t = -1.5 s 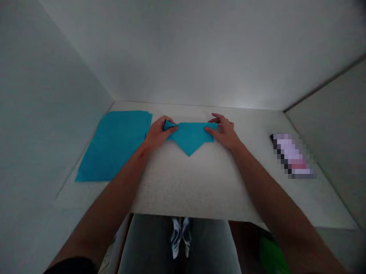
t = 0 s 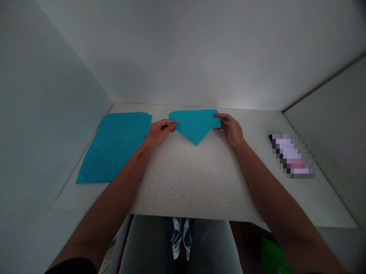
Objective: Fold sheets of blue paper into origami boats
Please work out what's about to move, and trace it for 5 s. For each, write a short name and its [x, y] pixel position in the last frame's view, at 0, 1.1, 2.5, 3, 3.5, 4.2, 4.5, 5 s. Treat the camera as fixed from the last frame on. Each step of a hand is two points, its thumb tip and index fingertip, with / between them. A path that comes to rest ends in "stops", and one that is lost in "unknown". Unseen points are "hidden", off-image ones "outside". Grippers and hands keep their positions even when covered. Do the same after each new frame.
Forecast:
blue origami paper: [196, 124] [191, 126] [190, 120] [191, 118] [190, 118] [187, 124] [186, 129] [187, 129]
left hand: [176, 125]/[176, 123] [175, 125]/[171, 120] [178, 126]/[173, 122] [176, 126]/[173, 122] [175, 124]/[172, 118] [188, 143]/[185, 122] [188, 146]/[179, 112] [183, 134]/[186, 129]
right hand: [220, 121]/[214, 116] [210, 127]/[212, 116] [211, 125]/[212, 120] [210, 124]/[213, 120] [211, 124]/[213, 120] [192, 140]/[191, 138] [191, 143]/[188, 143] [196, 135]/[195, 127]

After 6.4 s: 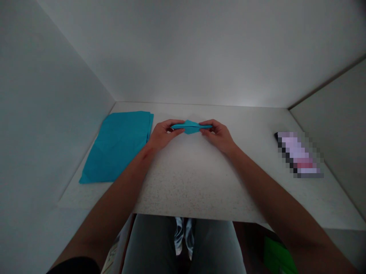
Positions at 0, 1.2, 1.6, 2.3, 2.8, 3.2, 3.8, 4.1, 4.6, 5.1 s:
blue origami paper: [192, 126] [194, 126] [194, 128] [190, 130] [191, 130] [192, 132] [192, 118] [190, 121] [191, 129] [187, 120]
left hand: [184, 130]/[183, 124] [185, 132]/[188, 126] [186, 139]/[188, 121] [187, 136]/[189, 129] [187, 131]/[185, 128] [186, 126]/[186, 130] [170, 113]/[168, 118] [188, 130]/[181, 120] [190, 132]/[185, 136] [171, 113]/[167, 122]
right hand: [199, 131]/[199, 125] [202, 127]/[203, 125] [200, 133]/[196, 123] [198, 133]/[198, 131] [199, 132]/[200, 123] [200, 131]/[203, 134] [209, 121]/[212, 124] [205, 126]/[206, 127] [198, 134]/[200, 139] [217, 116]/[202, 121]

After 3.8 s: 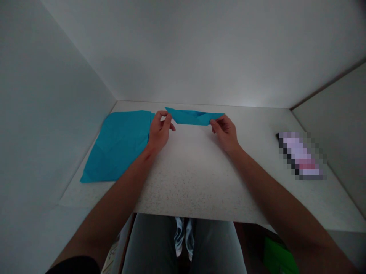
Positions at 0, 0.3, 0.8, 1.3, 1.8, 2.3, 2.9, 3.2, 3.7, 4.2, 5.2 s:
blue origami paper: [193, 118] [191, 121] [192, 129] [189, 120] [186, 120] [191, 118] [260, 121] stops
blue origami paper: hidden hidden hidden hidden hidden [114, 147] [114, 147] [114, 147] [114, 146] [120, 73] [201, 122]
left hand: [172, 113]/[169, 117] [189, 130]/[182, 120] [191, 132]/[186, 136] [173, 113]/[168, 121] [174, 115]/[167, 124] [158, 106]/[161, 112] [189, 129]/[184, 137] unknown
right hand: [210, 121]/[213, 124] [207, 126]/[208, 127] [199, 134]/[201, 139] [219, 116]/[203, 121] [200, 130]/[202, 118] [205, 127]/[205, 129] [264, 124]/[269, 122] [158, 129]/[169, 133] [143, 132]/[151, 135] [173, 85]/[184, 89] [222, 120]/[225, 122]

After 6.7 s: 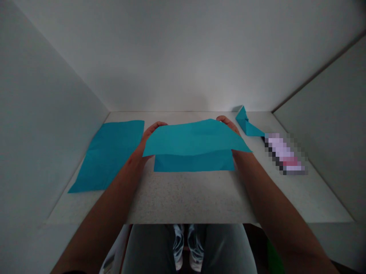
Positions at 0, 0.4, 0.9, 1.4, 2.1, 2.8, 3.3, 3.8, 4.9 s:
blue origami paper: [193, 143] [189, 145] [191, 136] [191, 149] [185, 144] [187, 129] [189, 137] [188, 140] [188, 148]
right hand: [219, 123]/[216, 123] [207, 130]/[209, 131] [209, 128]/[210, 127] [202, 133]/[202, 126] [206, 131]/[208, 132] [210, 126]/[214, 118] [208, 144]/[204, 140] [200, 142]/[198, 134] [194, 147]/[195, 131]

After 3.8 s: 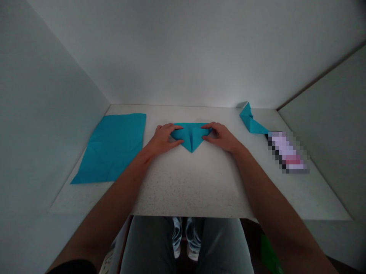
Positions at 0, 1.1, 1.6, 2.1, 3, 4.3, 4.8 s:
blue origami paper: [192, 135] [191, 143] [183, 139] [185, 137] [220, 117] [188, 130] [188, 136]
left hand: [182, 141]/[182, 130] [183, 145]/[178, 131] [177, 127]/[170, 121] [175, 124]/[169, 116] [185, 145]/[187, 123] [177, 127]/[173, 126] [181, 136]/[166, 118]
right hand: [203, 138]/[201, 130] [196, 142]/[198, 127] [201, 139]/[201, 119] [203, 135]/[201, 124] [241, 110]/[237, 107] [204, 130]/[210, 110] [198, 138]/[202, 123]

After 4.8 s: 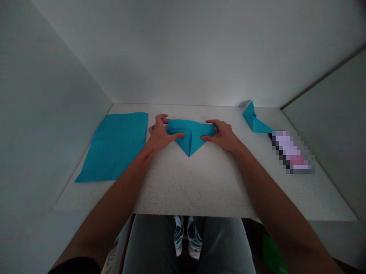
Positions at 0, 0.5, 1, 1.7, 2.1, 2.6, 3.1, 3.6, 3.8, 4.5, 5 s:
blue origami paper: [190, 135] [192, 143] [191, 143] [192, 143] [195, 140] [194, 142] [193, 130] [201, 127] [200, 131] [194, 141] [194, 145]
left hand: [183, 135]/[168, 117] [190, 146]/[187, 128] [186, 146]/[182, 127] [185, 146]/[184, 130] [183, 144]/[185, 141] [186, 145]/[180, 136] [181, 131]/[175, 129] [179, 127]/[179, 127] [179, 130]/[182, 126] [188, 150]/[185, 146] [190, 153]/[194, 141]
right hand: [201, 137]/[205, 123] [195, 145]/[194, 136] [196, 145]/[198, 130] [196, 145]/[198, 130] [203, 140]/[201, 138] [199, 144]/[200, 135] [202, 133]/[201, 130] [211, 126]/[208, 122] [209, 129]/[206, 129] [202, 134]/[207, 121] [204, 131]/[209, 130]

